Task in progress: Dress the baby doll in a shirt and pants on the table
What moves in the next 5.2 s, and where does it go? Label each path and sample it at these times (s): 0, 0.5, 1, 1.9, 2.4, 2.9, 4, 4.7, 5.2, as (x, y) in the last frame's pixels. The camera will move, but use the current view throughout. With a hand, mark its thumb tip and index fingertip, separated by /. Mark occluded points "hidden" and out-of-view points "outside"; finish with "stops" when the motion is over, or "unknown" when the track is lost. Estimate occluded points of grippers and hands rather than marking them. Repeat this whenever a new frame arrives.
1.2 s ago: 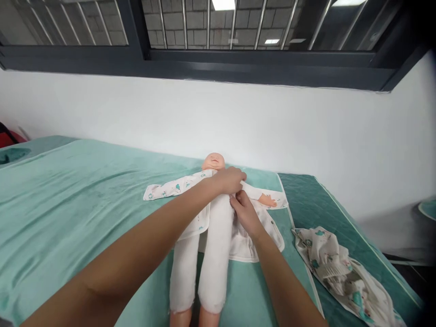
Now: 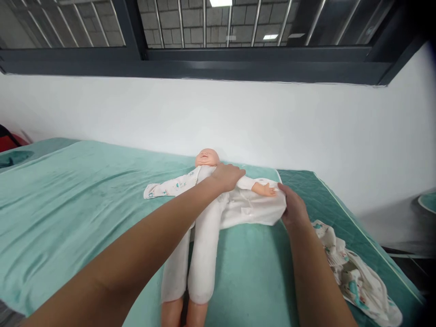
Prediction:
baby doll: (204, 213) (203, 214) (204, 216) (189, 223) (186, 236) (186, 236) (186, 236) (211, 214) (214, 210)
white patterned baby shirt: (235, 207) (234, 210) (232, 206) (202, 199) (205, 202) (207, 200) (207, 206) (216, 192) (215, 190)
left hand: (230, 180)/(238, 180) (229, 191)/(233, 189) (236, 191)/(242, 181) (175, 203)/(181, 199) (172, 243)/(177, 229) (181, 244)/(185, 229) (168, 229)/(171, 222) (197, 182)/(199, 178) (168, 173)/(170, 172)
right hand: (275, 184)/(272, 186) (288, 179)/(274, 190) (263, 187)/(247, 182) (209, 221)/(209, 197) (229, 236)/(237, 215) (240, 240)/(235, 223) (250, 223)/(254, 216) (239, 189)/(230, 190) (264, 190)/(263, 184)

